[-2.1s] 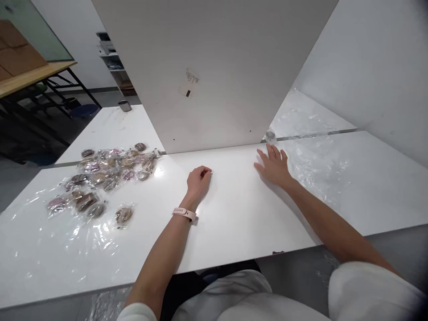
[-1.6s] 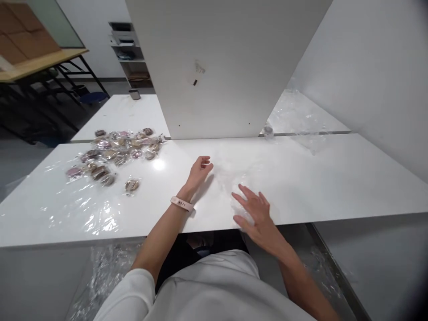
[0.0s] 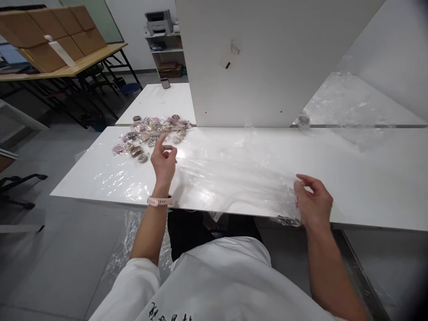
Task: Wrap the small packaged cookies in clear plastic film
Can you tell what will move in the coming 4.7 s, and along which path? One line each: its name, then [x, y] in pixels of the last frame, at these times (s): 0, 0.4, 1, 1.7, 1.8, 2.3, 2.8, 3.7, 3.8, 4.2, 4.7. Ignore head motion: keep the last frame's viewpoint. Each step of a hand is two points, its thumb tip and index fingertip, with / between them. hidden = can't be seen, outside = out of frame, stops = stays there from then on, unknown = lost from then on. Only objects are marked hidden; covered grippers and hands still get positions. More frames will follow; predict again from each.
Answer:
clear plastic film sheet: [234, 183] [251, 182] [245, 173] [245, 173] [245, 173] [245, 173] [245, 173] [245, 173] [246, 174] [240, 168] [239, 163]
round tan packaged cookie: [162, 165] [162, 165] [162, 165] [151, 153] [155, 150] [188, 166] [228, 186] [223, 186] [223, 186] [223, 186] [222, 181]
round purplish packaged cookie: [143, 158] [143, 158] hidden hidden hidden [253, 186] [241, 190] [241, 190] [241, 190] [241, 190] [234, 185]
left hand: [178, 149]/[169, 133] [216, 186]/[218, 178] [175, 168]/[170, 158] [158, 154]/[154, 150] [164, 152]/[160, 145] [263, 200]/[264, 186] [230, 199]/[234, 180] [214, 210]/[213, 194] [213, 218]/[219, 204] [211, 185]/[209, 189] [220, 189]/[228, 183]

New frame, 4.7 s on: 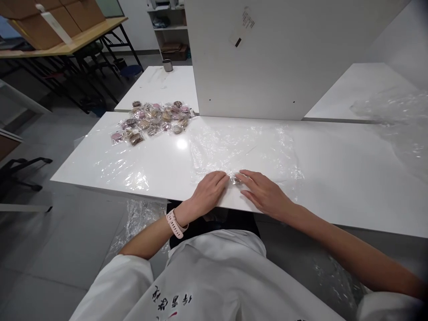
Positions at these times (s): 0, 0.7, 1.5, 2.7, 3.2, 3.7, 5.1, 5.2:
clear plastic film sheet: [242, 157] [239, 157] [241, 165] [242, 167] [252, 170] [261, 171] [241, 168] [242, 167]
round purplish packaged cookie: [235, 180] [239, 170] [240, 174] [238, 170] hidden hidden hidden hidden
left hand: [220, 184]/[229, 178] [212, 165]/[217, 159] [219, 172]/[230, 167] [208, 158]/[206, 155] [207, 156]/[212, 151] [252, 187]/[247, 162] [231, 173]/[235, 169] [236, 166]/[235, 166]
right hand: [246, 188]/[237, 179] [245, 166]/[243, 164] [260, 183]/[255, 168] [247, 166]/[242, 158] [235, 181]/[225, 169] [256, 189]/[248, 179] [250, 182]/[242, 173] [252, 171]/[245, 167]

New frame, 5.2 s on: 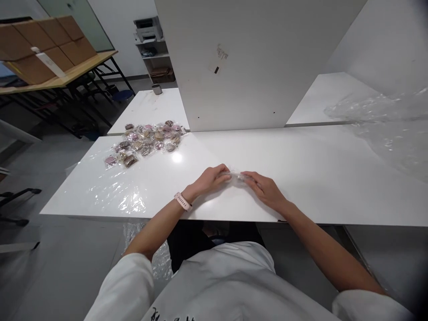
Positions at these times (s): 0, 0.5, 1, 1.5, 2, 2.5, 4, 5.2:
clear plastic film sheet: [236, 177] [228, 173] [314, 103] [298, 119] [298, 119] [298, 119] hidden hidden
clear plastic film sheet: hidden hidden hidden [403, 146] [308, 172] [274, 187] [240, 180] [240, 180]
left hand: [230, 178]/[229, 177] [221, 161]/[223, 158] [222, 159]/[225, 157] [221, 159]/[224, 158] [230, 163]/[229, 160] [220, 180]/[220, 183] [185, 139]/[183, 133] unknown
right hand: [246, 181]/[239, 177] [235, 180]/[225, 175] [311, 113]/[316, 106] [360, 136]/[372, 131] [256, 227]/[243, 207] [344, 168]/[348, 162] [252, 151]/[257, 145] [252, 151]/[255, 144]

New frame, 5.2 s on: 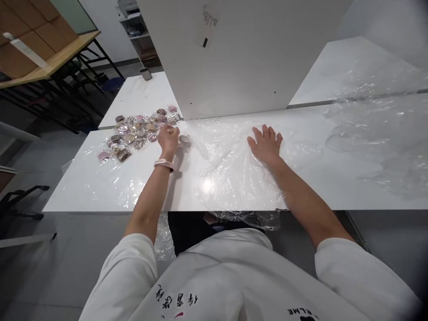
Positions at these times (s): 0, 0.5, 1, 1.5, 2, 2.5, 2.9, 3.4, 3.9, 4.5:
clear plastic film sheet: [237, 169] [237, 169] [237, 169] [237, 169] [243, 168] [242, 157] [242, 159] [239, 146] [236, 145] [237, 153]
round golden packaged cookie: hidden hidden hidden hidden [234, 178] [234, 178] [232, 167] [230, 157] hidden hidden
round pinkish-brown packaged cookie: hidden [196, 143] [208, 154] [223, 167] [244, 186] [244, 186] [240, 184] [241, 154] [234, 154] [237, 157]
right hand: [251, 138]/[254, 130] [251, 138]/[253, 130] [250, 138]/[253, 130] [250, 137]/[253, 129] [270, 222]/[257, 212] [262, 166]/[263, 163] [249, 191]/[240, 178] [246, 152]/[252, 159] [241, 160]/[236, 149] [243, 154]/[239, 147]

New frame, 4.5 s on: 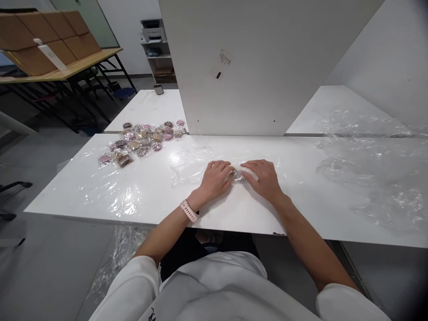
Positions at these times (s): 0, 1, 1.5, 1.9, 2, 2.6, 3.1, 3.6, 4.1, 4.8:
clear plastic film sheet: [237, 171] [247, 163] [265, 172] [242, 164] [239, 162] [246, 168] [245, 165] [301, 125] [294, 128] [294, 128]
clear plastic film sheet: hidden hidden hidden hidden hidden hidden hidden hidden [372, 179] [251, 203]
left hand: [228, 174]/[232, 168] [234, 155]/[238, 153] [246, 178]/[252, 174] [247, 179]/[250, 177] [245, 178]/[249, 177] [245, 166]/[242, 164] [228, 156]/[232, 156] [229, 156]/[234, 158] [229, 157]/[233, 160] [241, 184]/[240, 172]
right hand: [243, 173]/[239, 166] [244, 168]/[238, 168] [296, 175]/[298, 184] [249, 160]/[245, 162] [243, 165]/[238, 163] [253, 163]/[249, 160] [252, 168]/[248, 160] [297, 121]/[305, 112] [308, 180]/[317, 173] [265, 193]/[268, 183]

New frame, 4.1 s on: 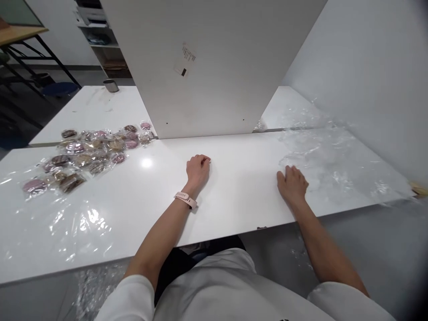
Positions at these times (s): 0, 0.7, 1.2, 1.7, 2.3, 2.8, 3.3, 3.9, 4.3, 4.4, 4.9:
clear plastic film sheet: [321, 165] [234, 204] [235, 188] [241, 194] [241, 194] [241, 194] [241, 194] [241, 186] [239, 185] [238, 186] [236, 183]
rectangular brown packaged cookie: [71, 183] [71, 183] [71, 183] [71, 183] [92, 190] [151, 197] [218, 205] [215, 206] [218, 207] [213, 204] [210, 189]
light brown packaged cookie: hidden hidden hidden hidden [135, 199] [148, 235] stops
left hand: [206, 161]/[211, 163] [223, 189]/[220, 176] [152, 167]/[145, 158] [155, 163]/[153, 157] [126, 173]/[113, 164] [149, 161]/[146, 148] [221, 238]/[219, 198] [199, 197]/[198, 205] [214, 220]/[218, 200] [213, 216]/[214, 199] [203, 187]/[203, 181]
right hand: [277, 173]/[282, 165] [246, 193]/[246, 182] [273, 174]/[272, 173] [217, 200]/[210, 188] [218, 199]/[211, 187] [218, 188]/[212, 178] [244, 199]/[239, 181] [232, 193]/[229, 194] [224, 217]/[217, 197] [223, 211]/[215, 195] [222, 188]/[216, 183]

